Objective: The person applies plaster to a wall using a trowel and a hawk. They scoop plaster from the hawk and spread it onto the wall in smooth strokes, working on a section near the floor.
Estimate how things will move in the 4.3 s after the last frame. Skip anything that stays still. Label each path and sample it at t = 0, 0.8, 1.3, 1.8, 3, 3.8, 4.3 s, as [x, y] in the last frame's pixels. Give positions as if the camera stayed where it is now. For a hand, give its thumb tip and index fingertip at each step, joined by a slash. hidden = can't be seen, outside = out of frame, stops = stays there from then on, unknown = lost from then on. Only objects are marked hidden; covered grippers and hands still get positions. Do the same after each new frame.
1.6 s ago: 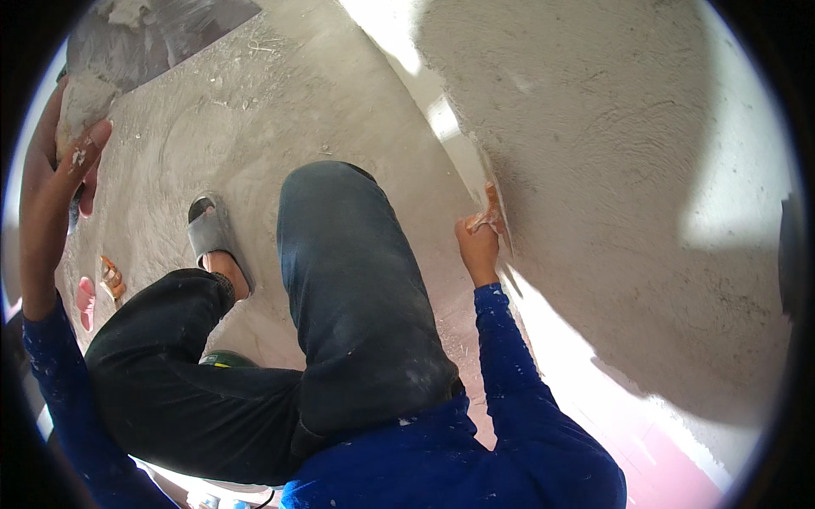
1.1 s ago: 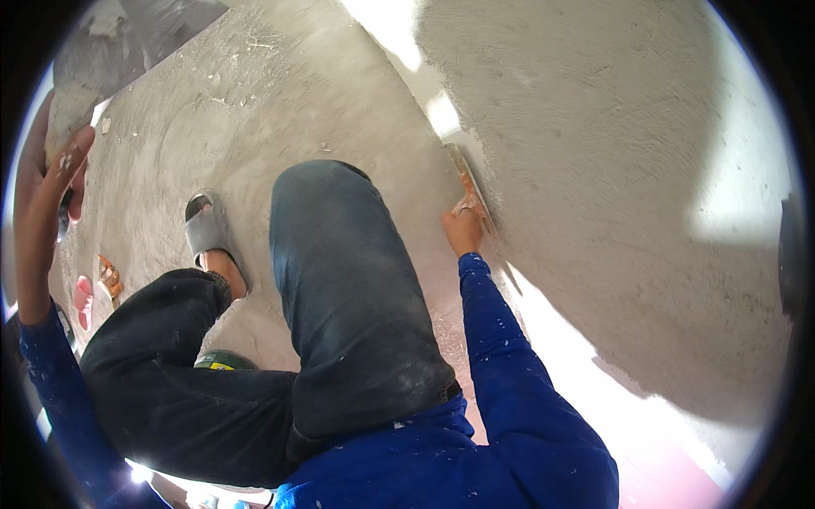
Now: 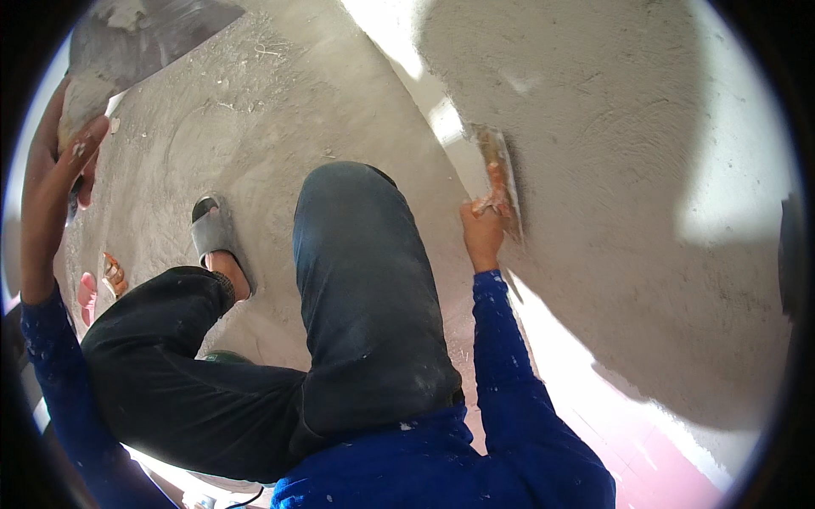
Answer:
rectangular plastering trowel with orange handle: [500, 186] [226, 90] [325, 192] [512, 40] [556, 328] [547, 322] [755, 242]
wide triangular putty knife: [127, 48] hidden [58, 293] [143, 442] [313, 448] [358, 402] [171, 262]
left hand: [96, 131]/[71, 95] [37, 353]/[27, 325] [102, 344]/[109, 310] [178, 462]/[134, 360] [318, 503]/[347, 416] [308, 452]/[305, 380] [257, 374]/[206, 309]
right hand: [463, 208]/[468, 216] [259, 96]/[269, 98] [363, 190]/[351, 185] [542, 106]/[499, 44] [601, 309]/[586, 285] [579, 352]/[537, 339] [694, 400]/[679, 306]

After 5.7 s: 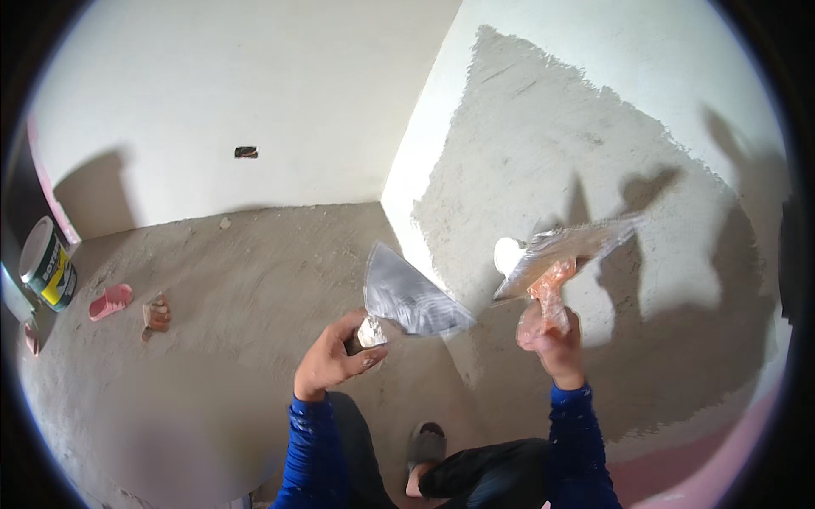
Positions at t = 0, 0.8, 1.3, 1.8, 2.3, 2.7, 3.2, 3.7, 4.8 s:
rectangular plastering trowel with orange handle: [560, 257] [467, 326] [478, 316] [450, 293] [456, 273] [474, 271] [457, 280] [451, 282] [524, 255]
wide triangular putty knife: [402, 300] [405, 333] [434, 317] [430, 332] [401, 287] [403, 281] [402, 282] [408, 284] [427, 292]
left hand: [389, 349]/[388, 324] [378, 360]/[372, 361] [405, 349]/[401, 348] [401, 358]/[392, 342] [403, 332]/[388, 305] [399, 330]/[382, 302] [402, 333]/[386, 306] [406, 334]/[389, 306] [416, 343]/[404, 320]
right hand: [538, 334]/[527, 338] [495, 326]/[499, 344] [506, 307]/[479, 337] [475, 304]/[469, 325] [456, 332]/[463, 351] [464, 319]/[472, 342] [452, 332]/[460, 347] [448, 335]/[461, 351] [492, 307]/[493, 322]

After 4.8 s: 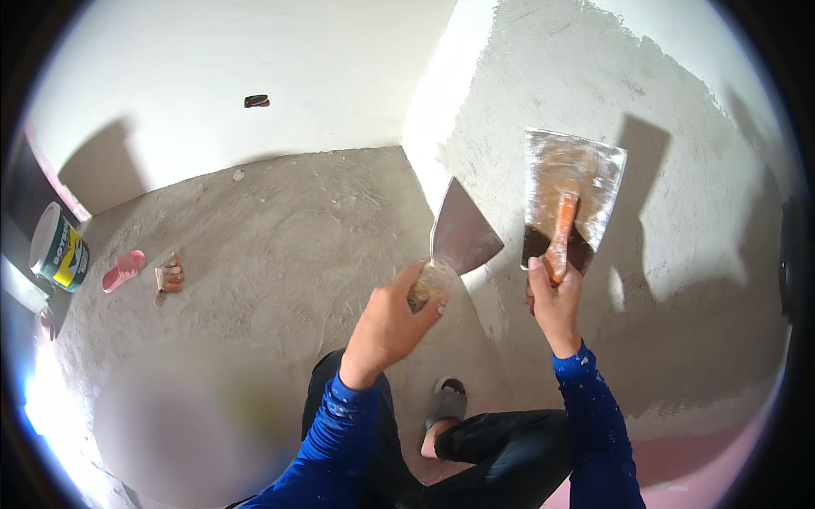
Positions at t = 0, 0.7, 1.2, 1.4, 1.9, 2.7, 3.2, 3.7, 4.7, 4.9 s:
rectangular plastering trowel with orange handle: [568, 204] [558, 205] [493, 228] [540, 199] [540, 210] [523, 212] [579, 194] [491, 223] [570, 214] [566, 231]
wide triangular putty knife: [458, 239] [472, 231] [462, 250] [470, 241] [417, 225] [450, 247] [450, 236] [460, 279] [477, 308] [506, 330]
left hand: [445, 299]/[431, 271] [461, 286]/[445, 261] [456, 288]/[448, 272] [444, 283]/[439, 276] [436, 277]/[408, 255] [473, 298]/[457, 280] [445, 298]/[423, 259] [464, 306]/[447, 270] [437, 337]/[437, 324] [463, 355]/[463, 345]
right hand: [530, 260]/[531, 278] [517, 259]/[521, 277] [474, 292]/[488, 299] [508, 266]/[516, 271] [509, 285]/[509, 300] [494, 298]/[499, 309] [543, 257]/[545, 277] [474, 303]/[486, 308] [601, 241]/[573, 258] [590, 241]/[554, 244]

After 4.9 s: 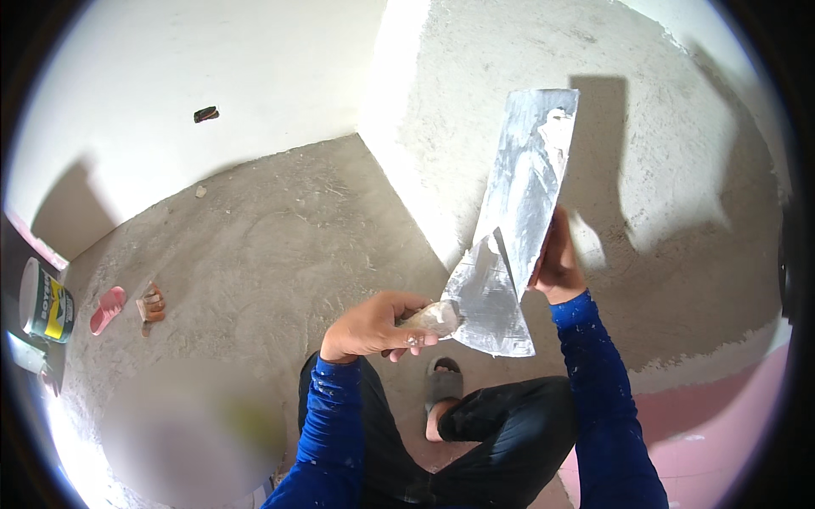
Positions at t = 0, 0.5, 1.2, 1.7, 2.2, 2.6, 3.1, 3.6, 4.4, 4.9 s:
rectangular plastering trowel with orange handle: [527, 191] [479, 257] [527, 202] [510, 228] [475, 227] [570, 197] [663, 296] [611, 312] [566, 318] [478, 343]
wide triangular putty knife: [479, 303] [455, 259] [481, 289] [444, 283] [462, 300] [421, 239] [506, 272] [540, 294] [430, 335] [242, 426]
left hand: [437, 336]/[437, 324] [423, 308]/[423, 300] [441, 325]/[440, 317] [411, 320]/[412, 298] [425, 335]/[420, 315] [408, 291]/[411, 278] [501, 317]/[488, 313] [532, 335]/[522, 314] [438, 428]/[405, 411] [289, 497]/[284, 451]
right hand: [555, 198]/[517, 206] [484, 247]/[474, 263] [509, 245]/[507, 218] [508, 242]/[491, 241] [485, 236]/[460, 240] [600, 212]/[583, 231] [633, 348]/[620, 362] [588, 375]/[587, 392] [538, 372]/[538, 373] [465, 360]/[467, 356]

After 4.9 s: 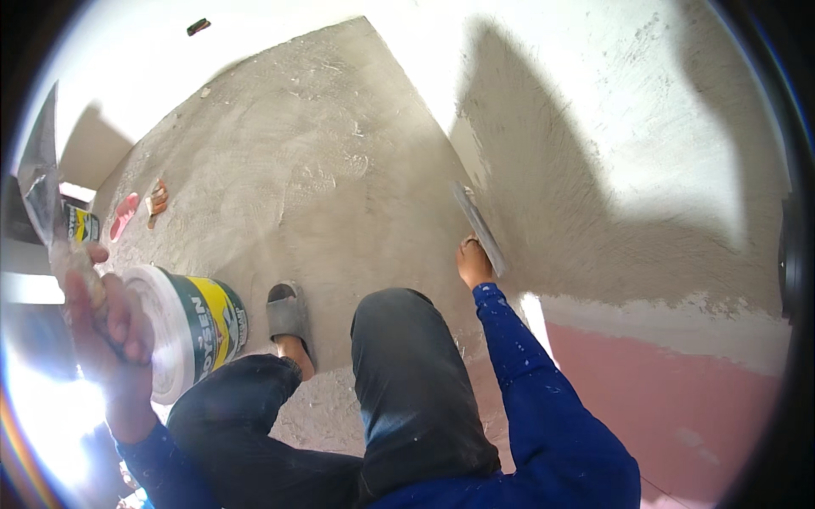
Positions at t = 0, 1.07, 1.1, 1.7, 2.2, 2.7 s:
rectangular plastering trowel with orange handle: [479, 230] [508, 199] [510, 202] [488, 203] [486, 211] [495, 191]
wide triangular putty knife: [48, 191] [84, 286] [83, 288] [77, 294] [77, 296] hidden
left hand: [66, 271]/[95, 244] [85, 297]/[108, 307] [84, 298]/[106, 315] [82, 320]/[101, 341] [83, 315]/[98, 343] [88, 335]/[103, 349]
right hand: [460, 248]/[465, 244] [476, 216]/[487, 219] [475, 220]/[486, 222] [466, 218]/[474, 220] [464, 227]/[471, 229] [465, 211]/[475, 214]

